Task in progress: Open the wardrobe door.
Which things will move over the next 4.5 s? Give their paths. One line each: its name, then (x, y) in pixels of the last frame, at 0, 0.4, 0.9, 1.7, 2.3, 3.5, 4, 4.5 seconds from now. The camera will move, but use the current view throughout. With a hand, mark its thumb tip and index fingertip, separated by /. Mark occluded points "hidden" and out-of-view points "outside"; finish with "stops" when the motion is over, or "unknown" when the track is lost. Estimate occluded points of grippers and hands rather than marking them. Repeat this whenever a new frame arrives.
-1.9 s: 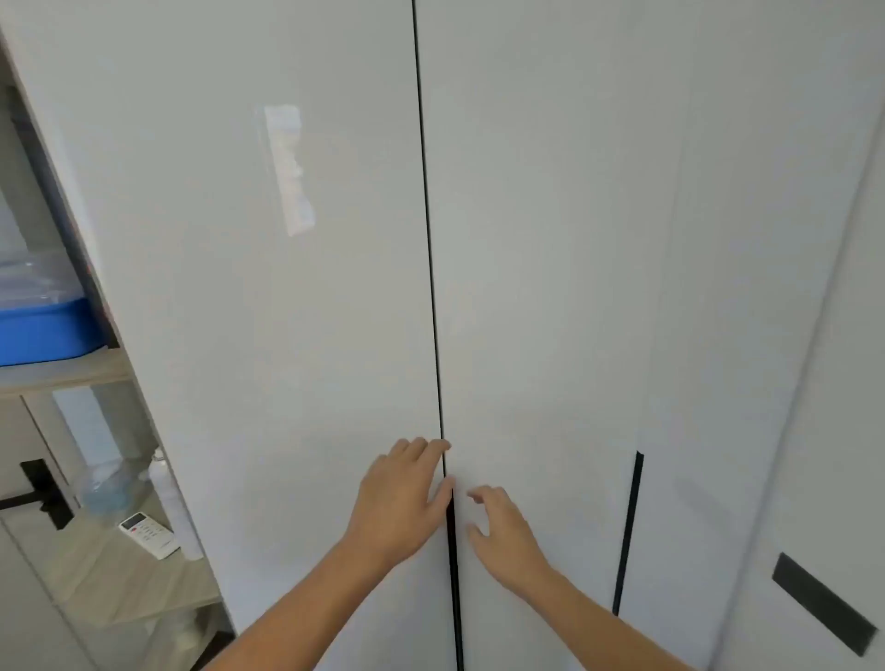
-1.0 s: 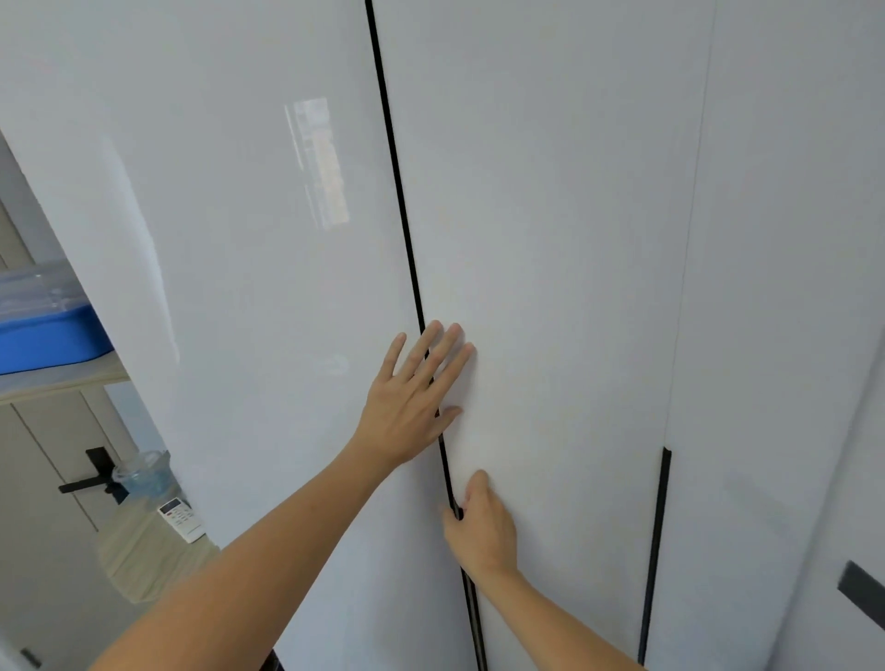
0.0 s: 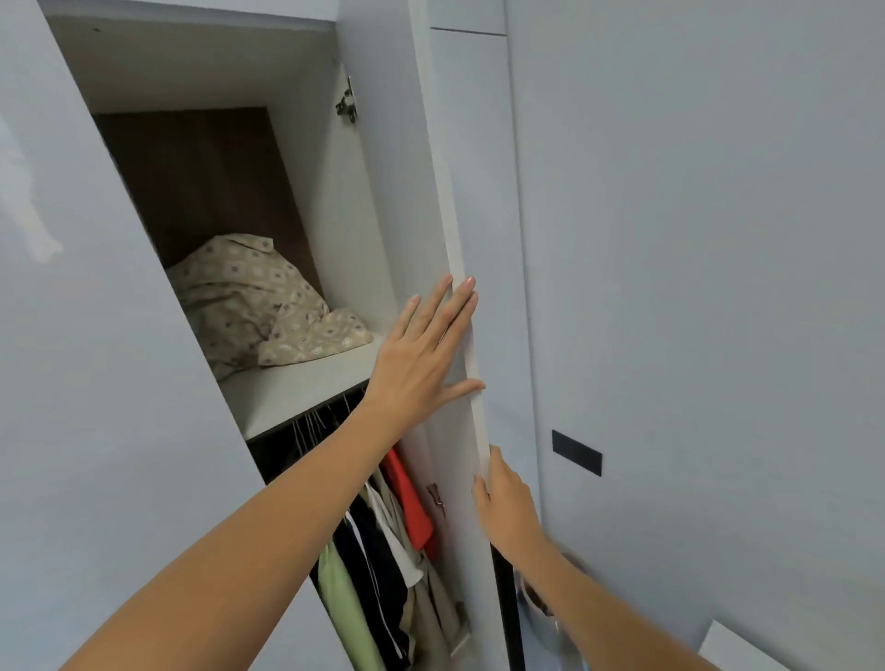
white wardrobe door: (436, 346) (454, 321) (463, 353) (426, 343) stops
white wardrobe door: (97, 415) (97, 415) (97, 415) (97, 415) (19, 388) outside outside outside
left hand: (479, 380)/(463, 292) (530, 361)/(521, 284) (479, 384)/(490, 332) (210, 412)/(213, 375) (222, 384)/(200, 362) outside unknown
right hand: (479, 473)/(485, 447) (524, 449)/(528, 446) (523, 458)/(539, 419) (245, 473)/(253, 441) (220, 435)/(232, 433) outside outside outside

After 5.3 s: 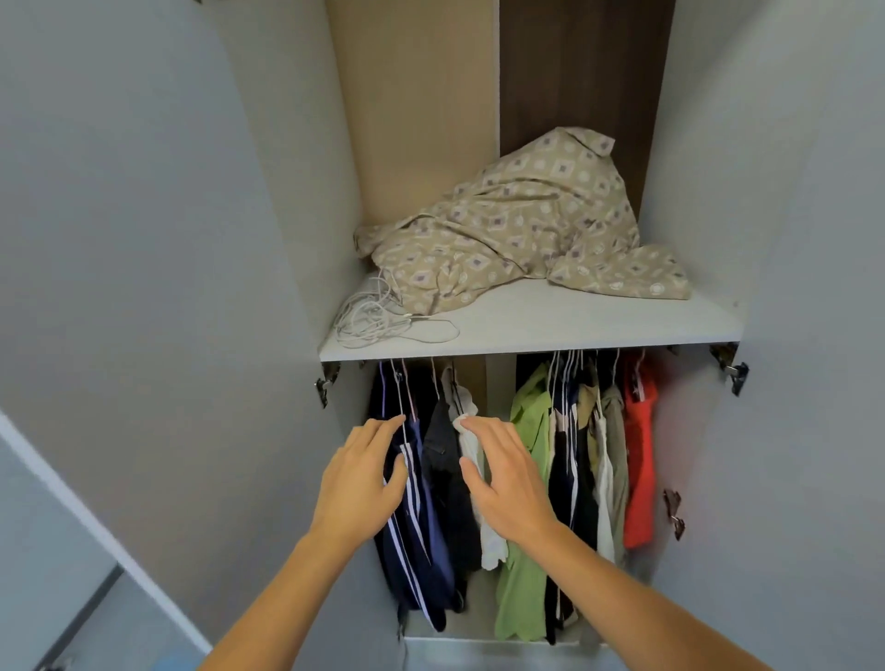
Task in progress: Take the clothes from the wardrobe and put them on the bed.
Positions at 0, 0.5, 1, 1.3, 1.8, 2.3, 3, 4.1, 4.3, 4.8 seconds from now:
black garment on hanger: (449, 484) (449, 484) (449, 484) (452, 478) (455, 482) (447, 485) (457, 513) outside outside hidden
white ruffled skirt on hanger: (481, 498) (481, 498) (481, 498) (481, 484) (487, 487) (483, 484) (511, 507) outside outside hidden
left hand: (400, 453)/(401, 415) (422, 446)/(413, 423) (437, 416)/(424, 406) (444, 410)/(435, 407) (444, 402)/(443, 417) (441, 395)/(438, 412) (454, 425)/(448, 444) outside unknown
right hand: (468, 455)/(463, 421) (486, 436)/(482, 416) (470, 425)/(472, 413) (460, 420)/(462, 410) (468, 409)/(469, 413) (469, 394)/(468, 406) (485, 418)/(494, 437) outside outside unknown

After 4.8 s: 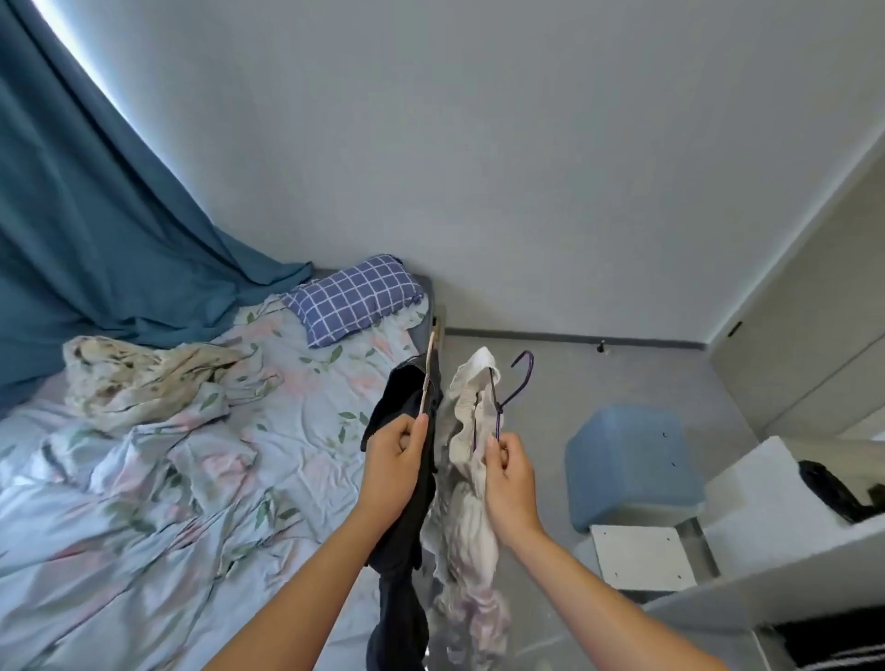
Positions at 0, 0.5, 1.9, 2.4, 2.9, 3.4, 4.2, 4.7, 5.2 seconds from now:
black garment on hanger: (401, 519) (416, 439) (402, 269) (390, 257) (346, 295) (319, 297) (343, 236) (343, 236) hidden
white ruffled skirt on hanger: (467, 512) (475, 439) (437, 278) (421, 250) (383, 281) (369, 294) (380, 248) (380, 248) hidden
left hand: (423, 417)/(404, 451) (420, 368)/(413, 395) (400, 237)/(396, 252) (376, 244)/(378, 253) (332, 299)/(331, 298) (318, 311)/(313, 312) (300, 272)/(276, 272) (330, 309)/(301, 323) (506, 479)/(504, 535)
right hand: (492, 441)/(489, 462) (489, 376)/(494, 389) (443, 234)/(444, 243) (407, 239)/(410, 237) (362, 289)/(365, 284) (332, 299)/(326, 301) (330, 260)/(315, 253) (328, 287)/(299, 289) (444, 441)/(403, 475)

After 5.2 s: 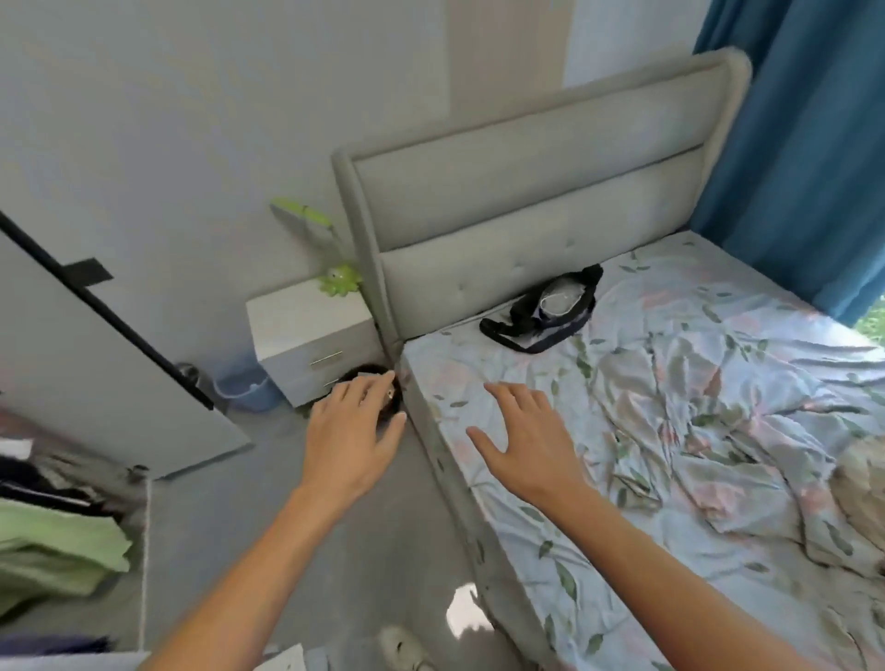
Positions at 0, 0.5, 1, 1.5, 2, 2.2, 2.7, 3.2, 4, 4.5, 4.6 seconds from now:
left hand: (399, 411)/(388, 378) (195, 364)/(181, 349) (71, 348)/(40, 350) outside outside outside outside outside outside outside outside
right hand: (472, 424)/(489, 386) (246, 362)/(263, 336) (123, 320)/(119, 302) outside outside outside outside outside outside outside outside

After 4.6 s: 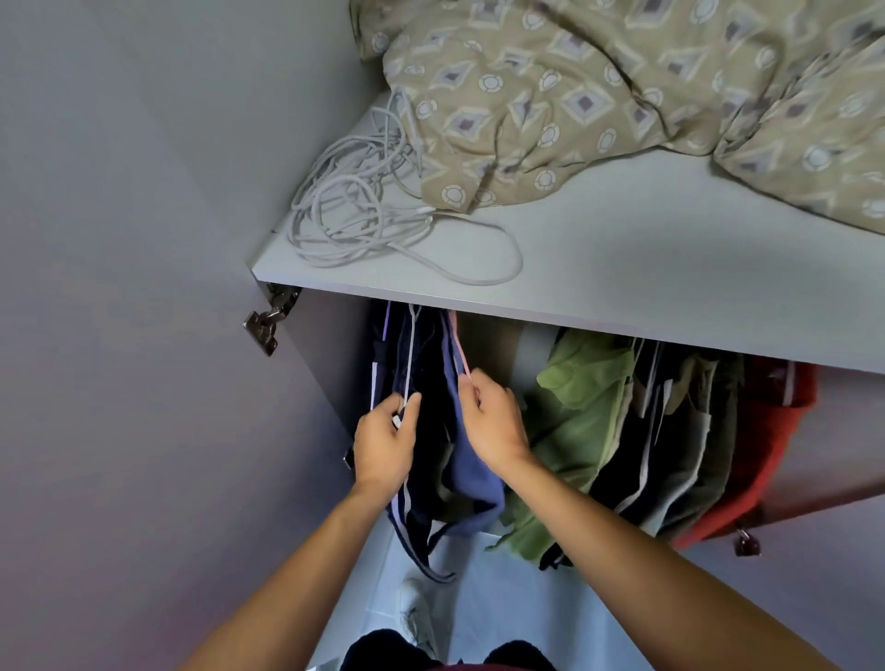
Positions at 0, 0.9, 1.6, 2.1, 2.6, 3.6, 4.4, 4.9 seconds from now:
black white-striped shorts on hanger: (419, 457) outside outside outside outside outside outside outside
blue shorts on hanger: (470, 463) outside outside outside outside outside outside outside
left hand: (417, 395)/(393, 431) outside unknown
right hand: (465, 375)/(475, 404) outside outside outside outside outside outside outside

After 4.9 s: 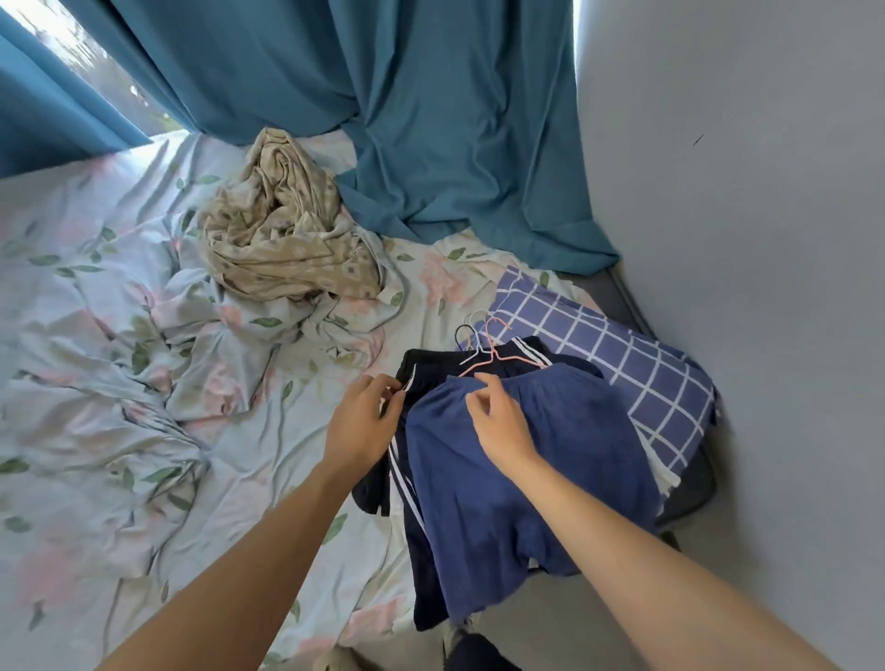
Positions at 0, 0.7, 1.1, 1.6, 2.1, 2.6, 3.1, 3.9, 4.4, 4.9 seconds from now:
black white-striped shorts on hanger: (408, 443) (298, 632) (298, 632) hidden hidden hidden hidden hidden hidden hidden
blue shorts on hanger: (526, 470) outside hidden hidden hidden hidden hidden hidden hidden hidden
left hand: (399, 393)/(399, 391) outside unknown
right hand: (473, 397)/(471, 378) outside unknown

